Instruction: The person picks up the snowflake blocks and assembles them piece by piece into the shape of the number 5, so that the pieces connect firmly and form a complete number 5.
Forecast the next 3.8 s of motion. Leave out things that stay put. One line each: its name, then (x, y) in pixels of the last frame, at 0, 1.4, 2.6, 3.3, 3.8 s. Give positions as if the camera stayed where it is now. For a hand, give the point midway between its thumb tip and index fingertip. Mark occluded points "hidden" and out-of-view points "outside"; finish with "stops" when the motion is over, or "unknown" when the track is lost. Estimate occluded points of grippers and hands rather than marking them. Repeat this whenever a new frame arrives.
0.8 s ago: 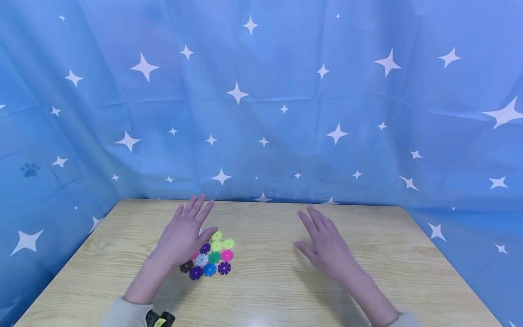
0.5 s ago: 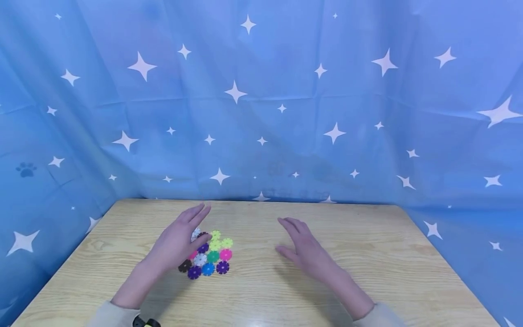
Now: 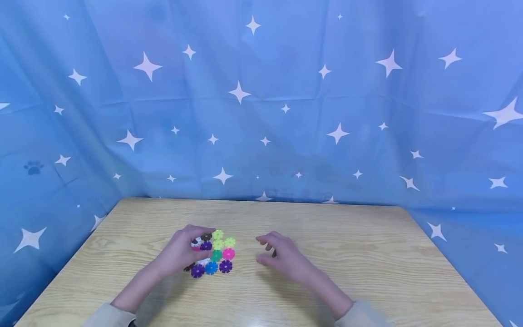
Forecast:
purple snowflake block: (226, 266) (224, 266) (237, 267) (259, 252) (266, 246)
blue snowflake block: (212, 268) (212, 268) (213, 267) (212, 264) (222, 263)
left hand: (219, 243) (219, 269) (221, 269) (220, 269) (229, 262)
right hand: (263, 251) (230, 267) (245, 267) (267, 252) (274, 245)

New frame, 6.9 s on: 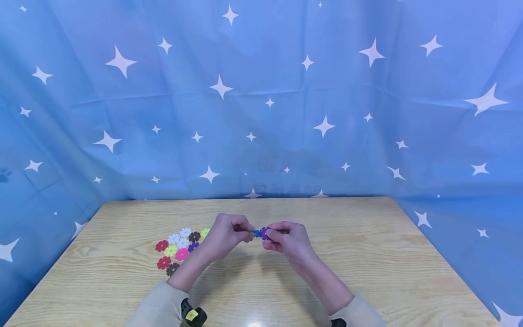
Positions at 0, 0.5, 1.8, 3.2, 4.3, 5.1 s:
blue snowflake block: (257, 233) (259, 234) (257, 235) (260, 238) (252, 239) (251, 243)
pink snowflake block: (220, 254) (220, 254) (220, 254) (222, 254) (233, 245) (239, 243)
left hand: (260, 235) (263, 236) (246, 241) (231, 258) (240, 242) (244, 240)
right hand: (273, 231) (273, 232) (267, 236) (270, 239) (262, 239) (261, 243)

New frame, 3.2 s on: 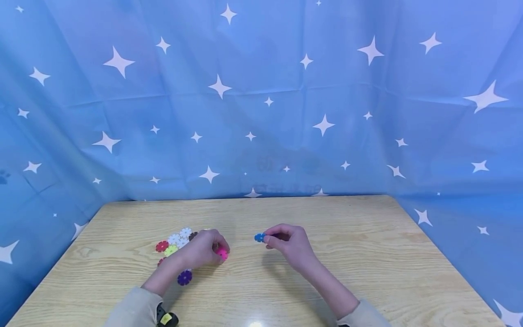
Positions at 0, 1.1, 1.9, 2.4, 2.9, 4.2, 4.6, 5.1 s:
blue snowflake block: (260, 238) (253, 238) (251, 242) (249, 244) (245, 245) (252, 248) (258, 245) (260, 244)
pink snowflake block: (222, 253) (233, 244) (239, 243) (239, 244) (237, 245) (240, 248) (246, 245) (248, 245)
left hand: (232, 257) (240, 242) (244, 239) (246, 240) (244, 241) (243, 243) (221, 246) (216, 253)
right hand: (270, 238) (263, 238) (261, 243) (257, 244) (253, 246) (247, 249) (254, 246) (256, 245)

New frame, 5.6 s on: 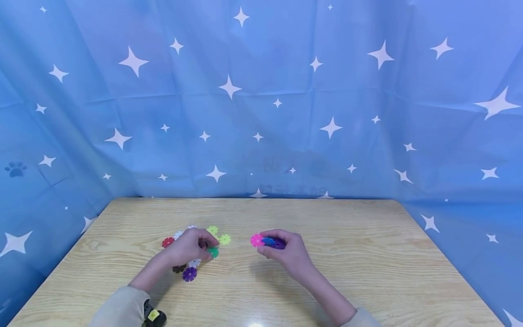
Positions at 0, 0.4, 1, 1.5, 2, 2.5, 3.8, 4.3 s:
purple snowflake block: (279, 244) (278, 245) (277, 245) (275, 246) (274, 250) stops
blue snowflake block: (269, 242) (267, 243) (266, 242) (264, 244) (263, 248) stops
pink snowflake block: (257, 240) (255, 242) (255, 242) (253, 244) (252, 248) (250, 249) (251, 251) (251, 254)
green snowflake block: (213, 252) (213, 252) (212, 253) (228, 247) (239, 247) (241, 248) stops
left hand: (222, 253) (222, 253) (221, 253) (232, 247) (242, 247) (243, 249) (245, 251) (247, 253)
right hand: (265, 242) (263, 243) (262, 243) (260, 245) (259, 248) (257, 249) stops

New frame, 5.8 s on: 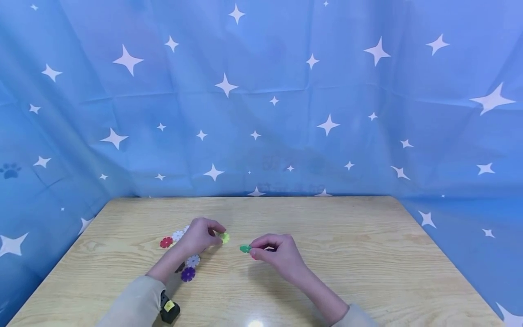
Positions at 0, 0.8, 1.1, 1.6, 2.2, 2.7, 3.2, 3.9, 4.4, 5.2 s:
pink snowflake block: (253, 257) (253, 259) (254, 259) (255, 258) (256, 258) hidden hidden hidden (254, 261) (252, 270)
green snowflake block: (245, 249) (245, 250) (246, 250) (247, 249) (248, 249) (247, 250) (246, 254) (245, 253) (246, 250) (249, 259)
yellow snowflake block: (224, 238) (223, 240) (224, 241) (230, 248) (237, 248) (237, 248) (238, 252) (239, 252) (238, 248) (245, 249)
left hand: (230, 237) (231, 242) (232, 243) (239, 246) (242, 245) (244, 246) (245, 250) stops

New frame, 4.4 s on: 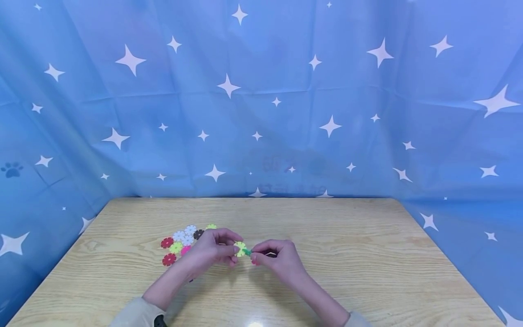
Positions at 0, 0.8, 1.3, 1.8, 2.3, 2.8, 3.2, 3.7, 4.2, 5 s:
purple snowflake block: hidden (260, 294) (250, 299) (254, 294) (253, 296) (254, 297) (253, 298) (256, 296) (255, 295) (251, 297)
pink snowflake block: (255, 263) (253, 271) (250, 275) (256, 271) (255, 273) (255, 274) (256, 274) (259, 272) (257, 272) (254, 272)
green snowflake block: (248, 252) (251, 260) (250, 263) (258, 260) (257, 261) (258, 262) (259, 262) (261, 260) (259, 260) (256, 261)
yellow snowflake block: (239, 249) (246, 250) (249, 253) (257, 250) stops
yellow snowflake block: hidden hidden hidden (215, 237) (214, 238) (216, 242) (216, 244) (216, 246) (226, 249) (244, 251)
left hand: (247, 246) (249, 248) (246, 248) (220, 236) (218, 236) (222, 242) (223, 244) (226, 249) (232, 248) (247, 252)
right hand: (257, 254) (257, 251) (257, 252) (265, 250) stops

